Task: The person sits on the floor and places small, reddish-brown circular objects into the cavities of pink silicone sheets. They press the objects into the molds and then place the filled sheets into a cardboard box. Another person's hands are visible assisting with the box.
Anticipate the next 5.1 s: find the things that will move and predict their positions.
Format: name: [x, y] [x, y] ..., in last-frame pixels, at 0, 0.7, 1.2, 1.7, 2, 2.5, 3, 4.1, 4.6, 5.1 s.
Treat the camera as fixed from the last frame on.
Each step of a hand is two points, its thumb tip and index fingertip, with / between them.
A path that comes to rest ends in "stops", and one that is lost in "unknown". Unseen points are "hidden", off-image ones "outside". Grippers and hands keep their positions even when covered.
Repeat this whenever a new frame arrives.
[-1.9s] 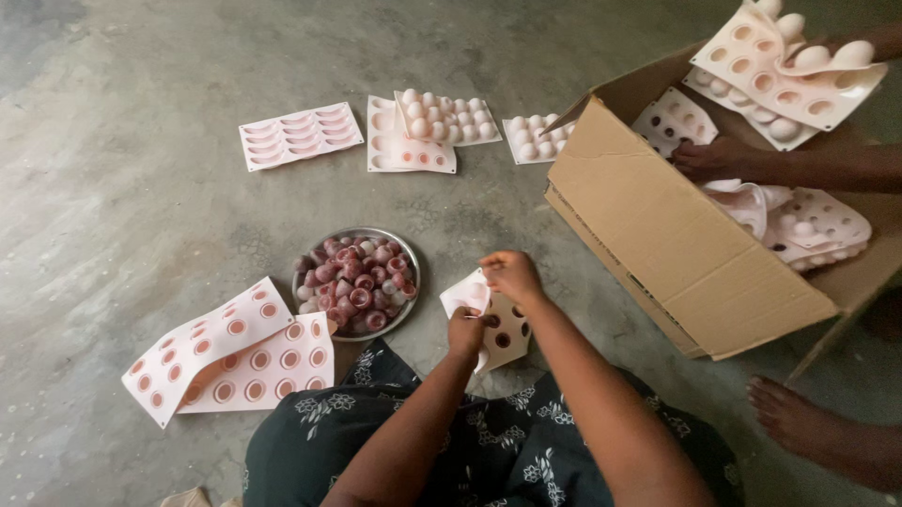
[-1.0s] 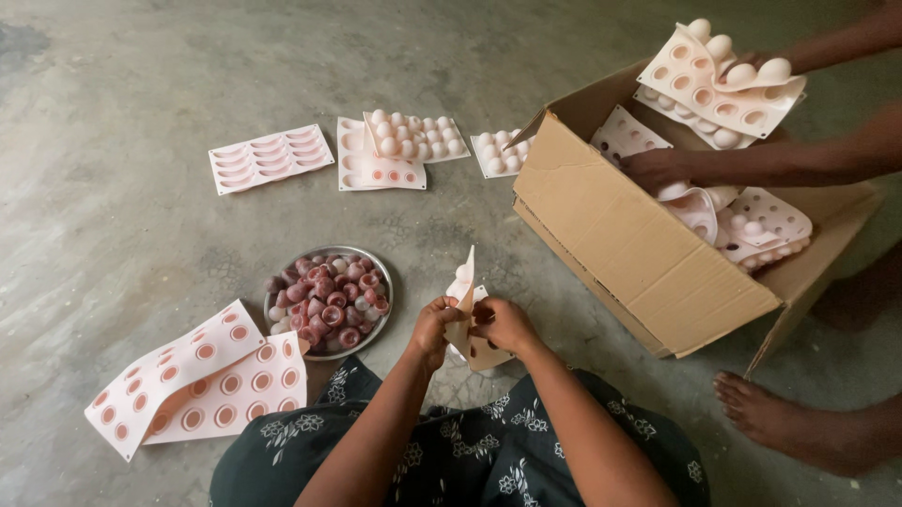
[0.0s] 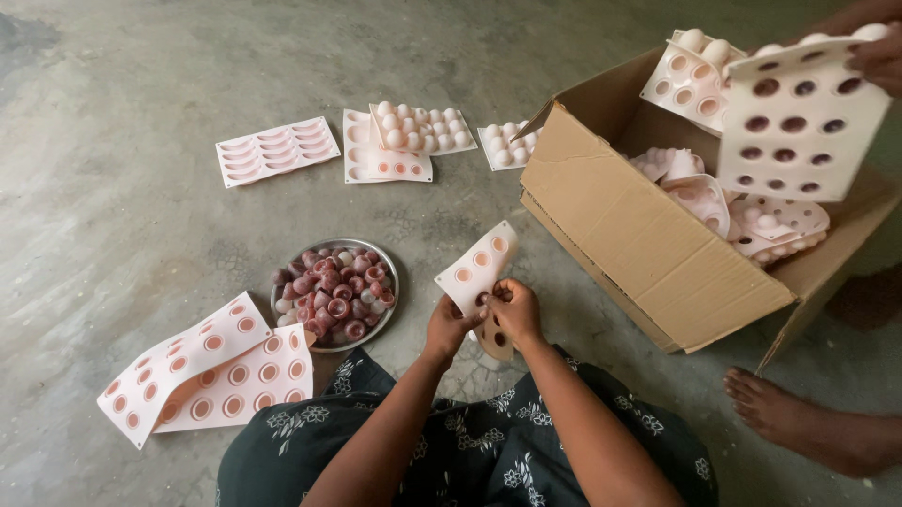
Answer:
pink silicone mold with round cavities: [482, 284] [466, 290] [461, 300] [460, 305] [450, 327] [444, 330] [444, 329] [454, 321] [458, 304] [443, 297]
left hand: [484, 312]/[472, 293] [455, 301]/[459, 305] [446, 301]/[456, 302] [446, 304]/[454, 310] [450, 312]/[450, 318] [426, 310]/[426, 306] [431, 310]/[428, 308] [446, 299]/[449, 304] [449, 291]/[449, 291] [464, 305]/[456, 313]
right hand: [484, 296]/[489, 295] [465, 317]/[477, 304] [457, 324]/[464, 312] [464, 323]/[465, 314] [457, 320]/[454, 320] [467, 352]/[470, 333] [466, 338]/[474, 331] [477, 329]/[481, 323] [452, 325]/[457, 309] [463, 323]/[470, 303]

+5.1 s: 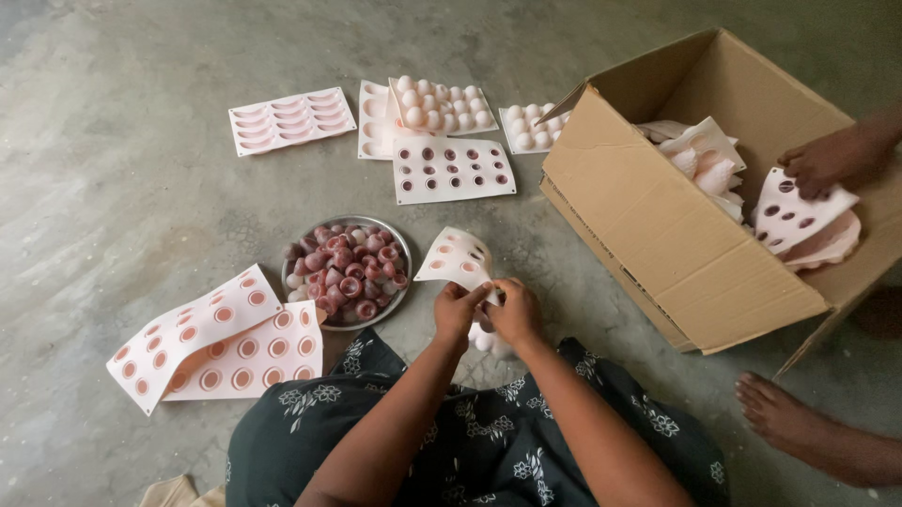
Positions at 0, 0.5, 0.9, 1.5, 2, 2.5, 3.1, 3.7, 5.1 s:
pink silicone mold with round cavities: [465, 276] [469, 285] [474, 276] [472, 282] [474, 271] [479, 277] [451, 296] [490, 291] [481, 283]
reddish-brown hollow molded piece: hidden hidden [476, 289] [485, 293] [474, 294] [473, 301] [430, 282] [388, 263] hidden
left hand: [486, 285]/[476, 293] [470, 285]/[473, 292] [461, 281]/[467, 281] [467, 280]/[476, 291] [464, 283]/[471, 281] [460, 282]/[473, 285] [463, 292]/[470, 290] [490, 305]/[493, 303] [488, 295]/[492, 264]
right hand: [483, 303]/[491, 283] [473, 316]/[475, 286] [475, 302]/[491, 276] [479, 306]/[481, 276] [473, 303]/[481, 279] [472, 309]/[473, 281] [452, 281]/[461, 273] [393, 254]/[393, 248] [493, 290]/[502, 261]

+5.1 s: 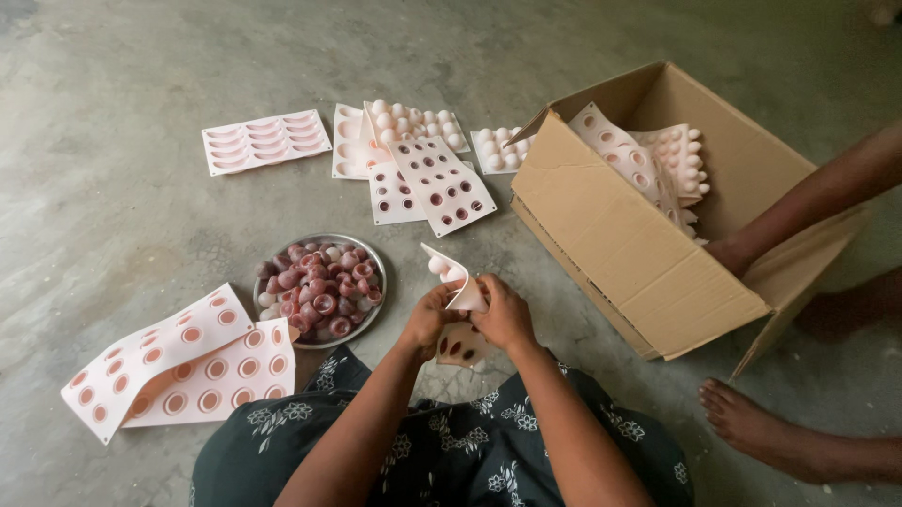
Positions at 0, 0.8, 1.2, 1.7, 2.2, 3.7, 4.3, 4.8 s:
pink silicone mold with round cavities: [459, 303] [465, 333] [452, 313] [456, 324] [457, 324] [431, 304] [440, 303] [445, 308]
reddish-brown hollow molded piece: hidden [458, 315] [454, 309] [456, 308] [454, 315] hidden [353, 267] hidden
left hand: [467, 314]/[470, 284] [454, 304]/[455, 309] [446, 295]/[451, 300] [444, 298]/[451, 298] [448, 300]/[448, 311] [436, 311]/[437, 312] [444, 312]/[443, 312] [435, 311]/[426, 307]
right hand: [471, 310]/[480, 281] [466, 306]/[474, 293] [451, 320]/[468, 309] [453, 325]/[471, 310] [451, 326]/[468, 319] [426, 299]/[425, 280] [348, 279]/[348, 257] [469, 299]/[465, 285]

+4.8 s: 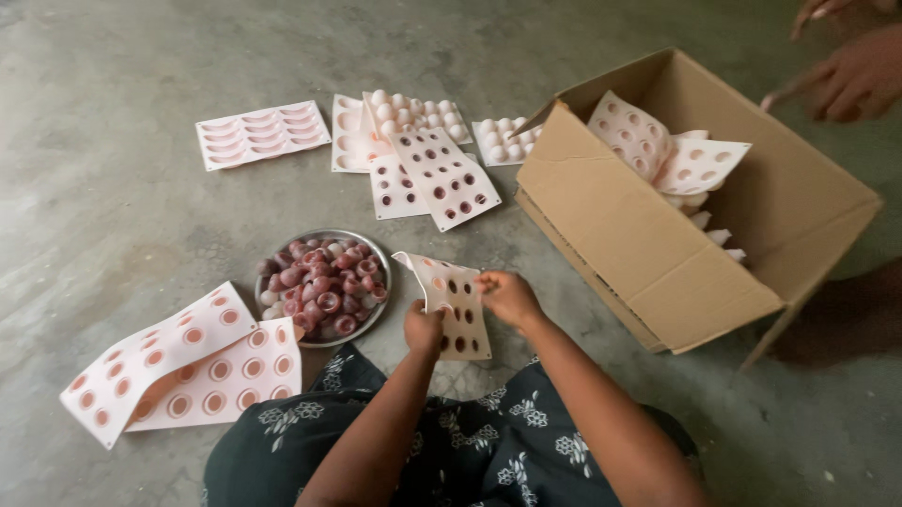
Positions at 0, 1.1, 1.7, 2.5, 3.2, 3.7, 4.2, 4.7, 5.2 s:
pink silicone mold with round cavities: [454, 306] [480, 328] [467, 312] [466, 311] [455, 308] [454, 307] [442, 314] [455, 312] [465, 304]
reddish-brown hollow molded piece: hidden hidden [455, 299] [475, 315] [472, 302] [378, 280] hidden hidden hidden
reddish-brown hollow molded piece: hidden hidden hidden hidden hidden hidden hidden [447, 338] [467, 332]
left hand: [444, 309]/[434, 304] [483, 318]/[482, 298] [454, 292]/[446, 292] [467, 295]/[463, 306] [436, 293]/[441, 299] [449, 310]/[432, 306] [454, 341]/[435, 307] [447, 309]/[439, 282] [462, 307]/[461, 269]
right hand: [479, 297]/[474, 281] [488, 317]/[498, 290] [475, 311]/[488, 281] [468, 326]/[478, 312] [468, 306]/[466, 298] [379, 282]/[375, 270] [456, 281]/[454, 273] [473, 320]/[471, 309] [470, 315]/[475, 292]

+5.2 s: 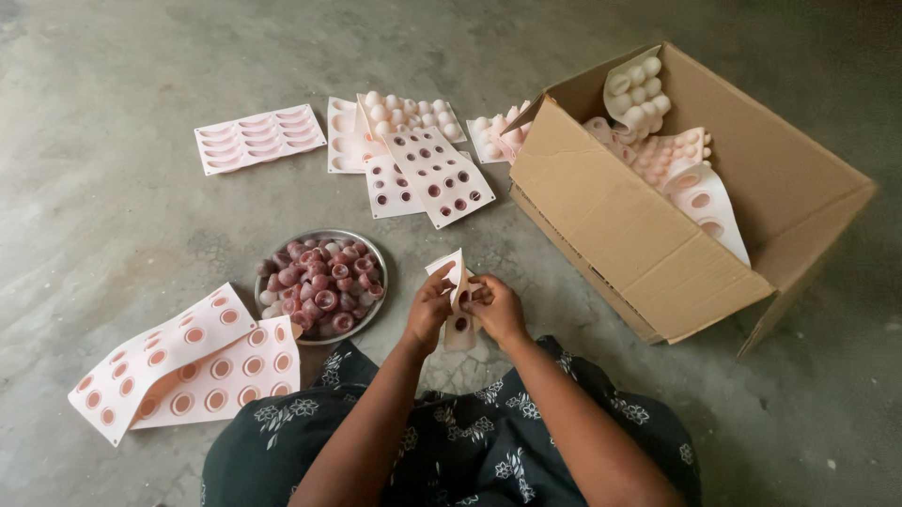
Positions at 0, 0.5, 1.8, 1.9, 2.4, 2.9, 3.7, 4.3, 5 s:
reddish-brown hollow molded piece: [465, 299] hidden [460, 306] [462, 306] [456, 298] [453, 302] [452, 319] [454, 371] [490, 315]
reddish-brown hollow molded piece: [461, 324] [453, 328] [449, 326] [451, 327] [451, 327] [449, 328] [444, 340] [444, 331] [444, 323]
left hand: [455, 300]/[454, 263] [466, 295]/[457, 264] [451, 289]/[446, 300] [450, 290]/[446, 300] [454, 291]/[458, 299] [438, 290]/[444, 297] [446, 299]/[450, 312] [434, 296]/[439, 305] [426, 290]/[430, 301]
right hand: [463, 307]/[468, 285] [463, 301]/[467, 285] [462, 312]/[473, 303] [462, 310]/[473, 299] [461, 307]/[473, 299] [457, 305]/[467, 303] [455, 323]/[462, 309] [446, 318]/[448, 300] [501, 326]/[498, 316]

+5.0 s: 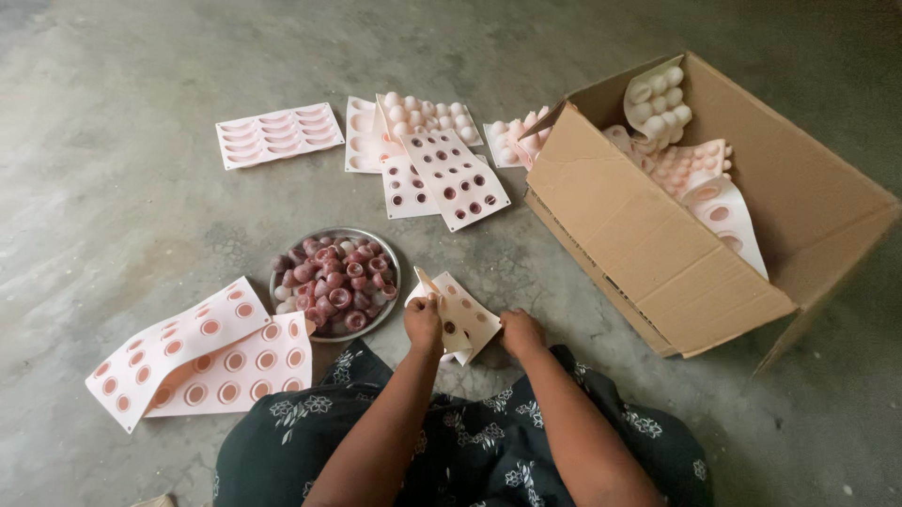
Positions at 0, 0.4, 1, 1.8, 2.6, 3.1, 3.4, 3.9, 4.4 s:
pink silicone mold with round cavities: [455, 317] [453, 312] [458, 308] [451, 301] [463, 297] [463, 292] [465, 294] [461, 297] [454, 297]
reddish-brown hollow molded piece: [496, 321] [514, 294] [369, 258] hidden hidden hidden hidden hidden hidden
reddish-brown hollow molded piece: [450, 327] [452, 328] [455, 328] [459, 328] [460, 298] [469, 311] [467, 313] [464, 315] hidden
left hand: [433, 293]/[436, 305] [441, 294]/[442, 307] [461, 305]/[456, 309] [449, 287]/[456, 295] [460, 293]/[454, 296] [459, 296]/[453, 304] [457, 296]/[452, 302] [453, 298]/[453, 302] [446, 296]/[449, 303]
right hand: [506, 332]/[504, 322] [503, 298]/[512, 291] [366, 263]/[365, 246] [461, 333]/[472, 324] [470, 310]/[472, 305] [469, 316]/[475, 310] [468, 320]/[474, 312] [466, 323]/[459, 303] [461, 319]/[457, 312]

